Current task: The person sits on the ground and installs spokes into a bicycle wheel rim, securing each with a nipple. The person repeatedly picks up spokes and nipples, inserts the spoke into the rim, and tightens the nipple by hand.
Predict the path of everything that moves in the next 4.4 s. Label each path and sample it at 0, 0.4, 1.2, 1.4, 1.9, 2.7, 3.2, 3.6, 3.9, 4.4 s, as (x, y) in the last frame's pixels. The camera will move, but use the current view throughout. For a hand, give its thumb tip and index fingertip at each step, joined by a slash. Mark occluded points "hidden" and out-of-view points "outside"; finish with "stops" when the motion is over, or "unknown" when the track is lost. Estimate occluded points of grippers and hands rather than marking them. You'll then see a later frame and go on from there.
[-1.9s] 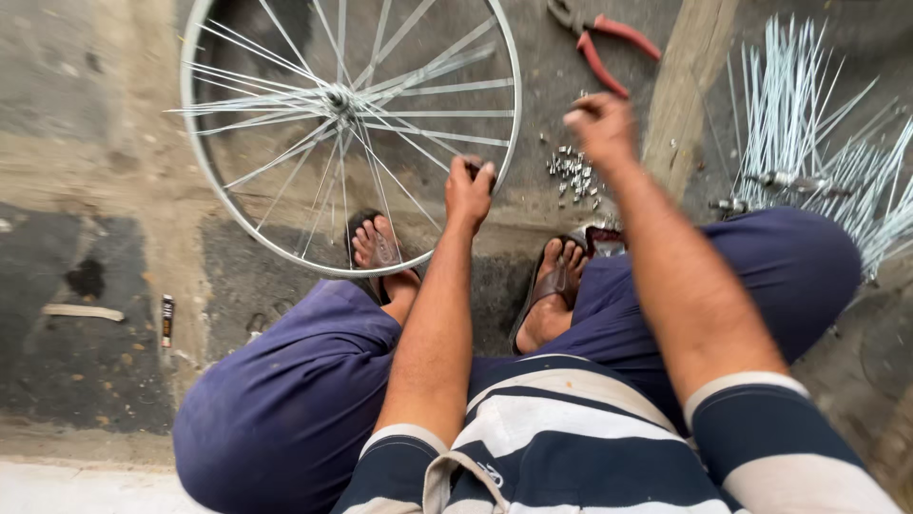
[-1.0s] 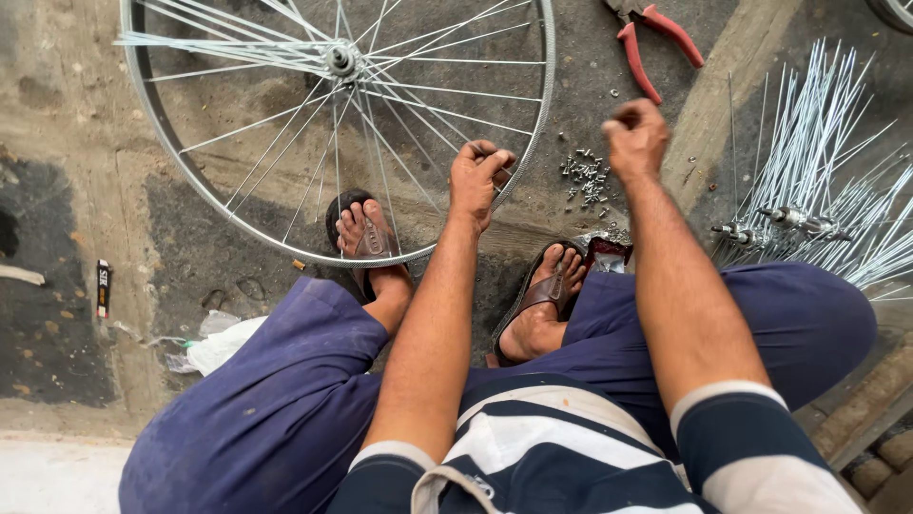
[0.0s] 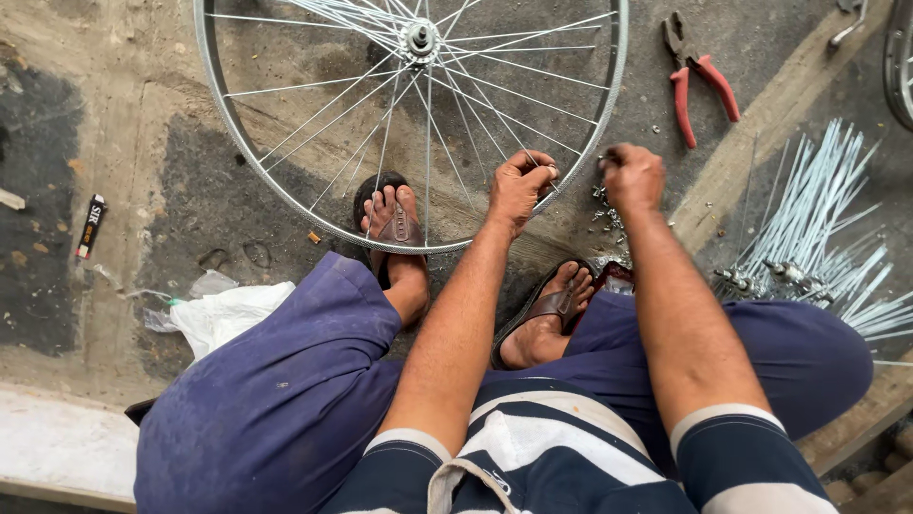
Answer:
silver spoked bicycle wheel: (419, 40) (423, 42) (427, 60) (430, 63) (424, 66) (422, 43) (407, 24) stops
left hand: (552, 171)/(550, 164) (555, 168)/(554, 158) (558, 162)/(552, 155) (559, 161)/(551, 156) (556, 160)/(550, 159) (565, 175)/(570, 153) stops
right hand: (608, 159)/(609, 150) (608, 150)/(605, 144) (579, 187)/(581, 179) (574, 191)/(582, 182) (571, 187)/(592, 181) (565, 184)/(564, 177) (558, 184)/(560, 175) (559, 186)/(561, 175) (556, 188)/(559, 177) (646, 196)/(652, 188)

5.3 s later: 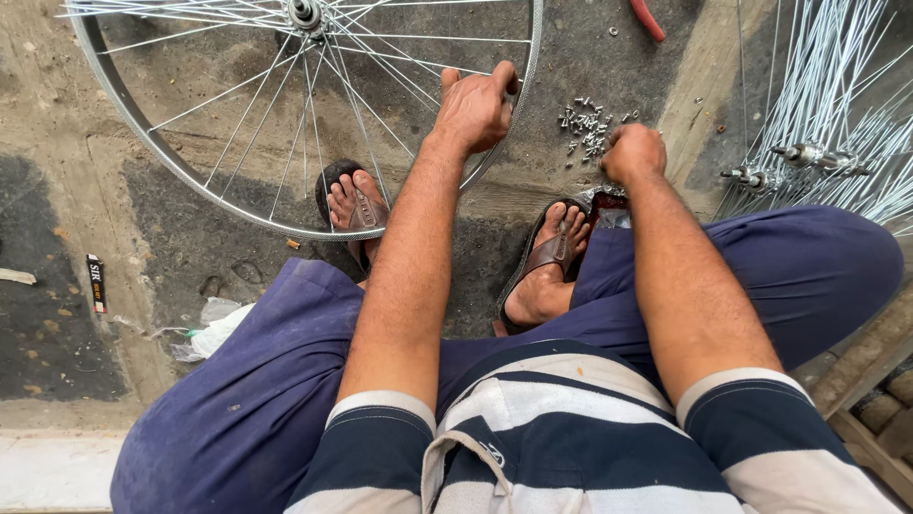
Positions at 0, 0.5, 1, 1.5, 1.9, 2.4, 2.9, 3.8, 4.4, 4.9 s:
silver spoked bicycle wheel: (304, 14) (307, 24) (308, 25) (317, 21) (309, 35) (309, 35) (309, 35) (323, 31) (315, 24) (325, 20)
left hand: (501, 104)/(509, 90) (495, 107)/(509, 90) (493, 107)/(506, 93) (510, 92)/(512, 84) (556, 105)/(554, 88) (516, 81)/(518, 63) (501, 90)/(509, 64) (330, 113)/(329, 111) (337, 144)/(306, 120) (390, 116)/(390, 116)
right hand: (603, 165)/(609, 150) (634, 153)/(634, 149) (628, 179)/(640, 174) (605, 174)/(609, 165) (564, 107)/(570, 105) (545, 102)/(538, 93) (515, 91)/(514, 75) (460, 184)/(456, 178) (442, 182)/(439, 176) (441, 187)/(435, 178)

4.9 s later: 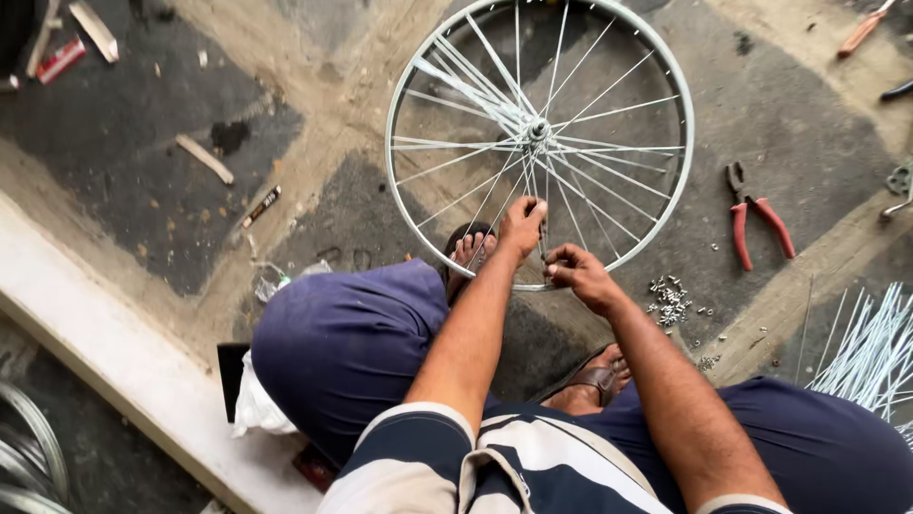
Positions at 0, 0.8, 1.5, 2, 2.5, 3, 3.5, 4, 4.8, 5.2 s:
silver spoked bicycle wheel: (538, 134) (540, 126) (540, 132) (540, 130) (540, 126) (544, 114) (547, 120) (559, 100) (546, 107) (543, 105)
left hand: (542, 206)/(541, 207) (569, 207)/(555, 208) (600, 234)/(589, 227) (603, 231)/(595, 227) (608, 241)/(594, 220) (603, 243)/(592, 220) (611, 231)/(611, 227) (625, 235)/(613, 235) (608, 241)/(607, 241) (612, 240)/(602, 241)
right hand: (550, 268)/(548, 261) (599, 275)/(599, 269) (606, 259)/(625, 261) (611, 256)/(625, 255) (607, 257)/(610, 252) (608, 260)/(613, 253) (608, 259)/(615, 252) (620, 252)/(621, 248) (606, 254)/(611, 245) (602, 257)/(608, 253)

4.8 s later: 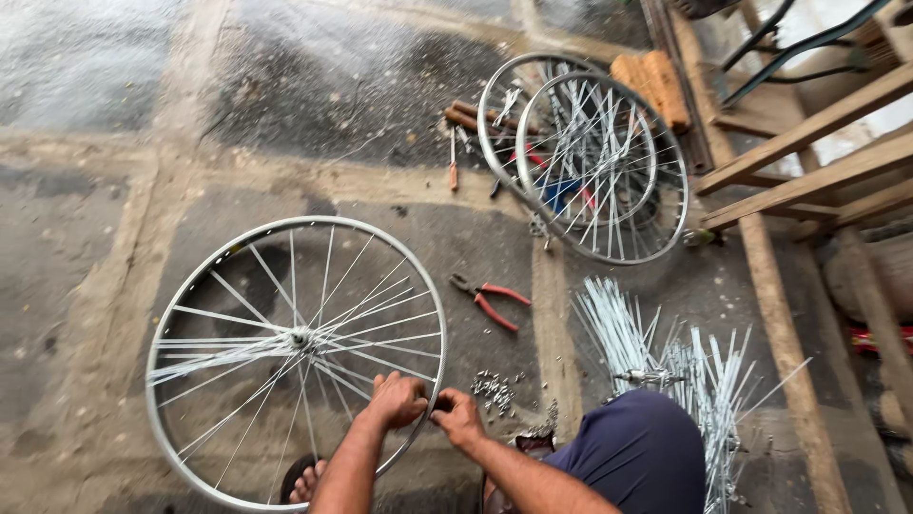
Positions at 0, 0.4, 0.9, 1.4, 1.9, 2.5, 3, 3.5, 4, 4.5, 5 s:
small silver spoke nipple: hidden hidden hidden hidden hidden hidden hidden hidden (454, 363) (445, 371) (439, 378)
left hand: (422, 402)/(423, 401) (425, 396)/(420, 401) (422, 406)/(414, 409) (426, 406)/(422, 403) (423, 404)/(423, 399) (448, 375)/(446, 374) (464, 385)/(463, 376) (448, 372)/(451, 364) (443, 367)/(446, 357) (443, 369)/(445, 361) (414, 374)/(404, 372)
right hand: (430, 410)/(428, 401) (428, 417)/(430, 410) (434, 420)/(432, 411) (434, 418)/(435, 408) (436, 419)/(436, 402) (519, 401)/(521, 396) (470, 377)/(474, 368) (487, 383)/(485, 376) (458, 366)/(457, 359) (449, 373)/(449, 369) (441, 384)/(442, 377)

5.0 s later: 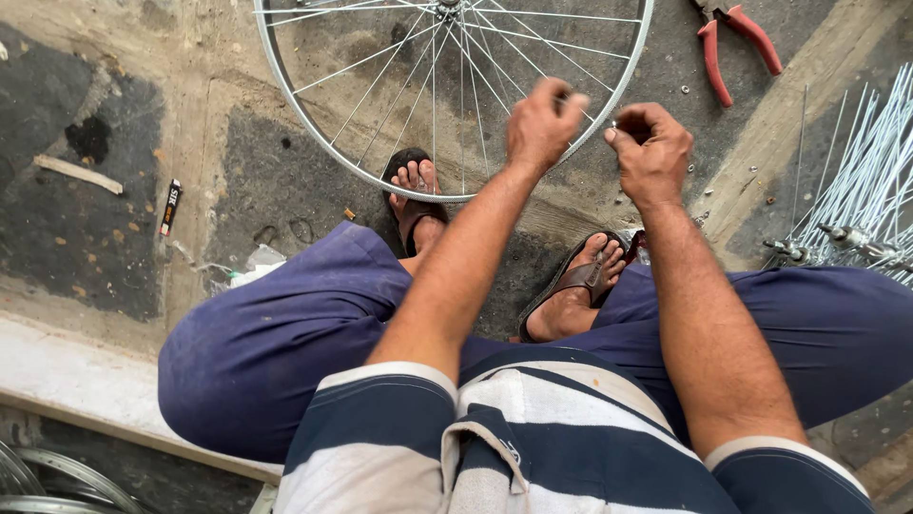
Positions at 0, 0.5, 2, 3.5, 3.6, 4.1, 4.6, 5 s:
silver spoked bicycle wheel: (449, 6) (452, 23) outside outside outside outside outside outside
small silver spoke nipple: (612, 124) (562, 178) hidden hidden hidden hidden hidden hidden
left hand: (578, 105)/(566, 96) (506, 121)/(498, 125) (569, 147)/(552, 130) (567, 126)/(557, 107) (573, 126)/(580, 117) (581, 142)/(584, 130) (579, 139)/(586, 122) (572, 140)/(584, 122)
right hand: (611, 133)/(617, 124) (565, 183)/(561, 176) (576, 171)/(579, 162) (568, 150)/(568, 145) (568, 152)/(570, 146) (567, 160)/(574, 154) stops

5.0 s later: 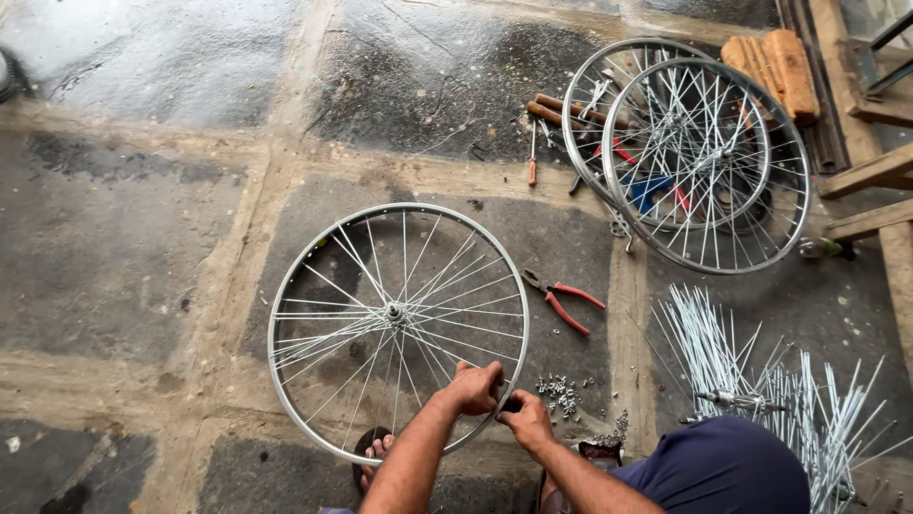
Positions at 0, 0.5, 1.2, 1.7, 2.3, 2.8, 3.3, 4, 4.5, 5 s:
silver spoked bicycle wheel: (395, 314) (401, 322) (404, 318) (404, 316) (406, 313) (404, 291) (409, 297) (408, 303) stops
left hand: (494, 396)/(497, 380) (507, 409)/(510, 382) (497, 362)/(498, 365) (389, 349)/(391, 349) (371, 349)/(361, 345) (481, 363)/(474, 362) (498, 372)/(488, 367) (511, 370)/(511, 360) stops
right hand: (499, 415)/(501, 406) (513, 418)/(515, 407) (517, 393)/(521, 386) (475, 424)/(473, 393) (463, 444)/(460, 415) (503, 468)/(494, 443) (599, 379)/(599, 371) (523, 358)/(524, 354) (515, 359)/(524, 354) (516, 360)/(521, 356)

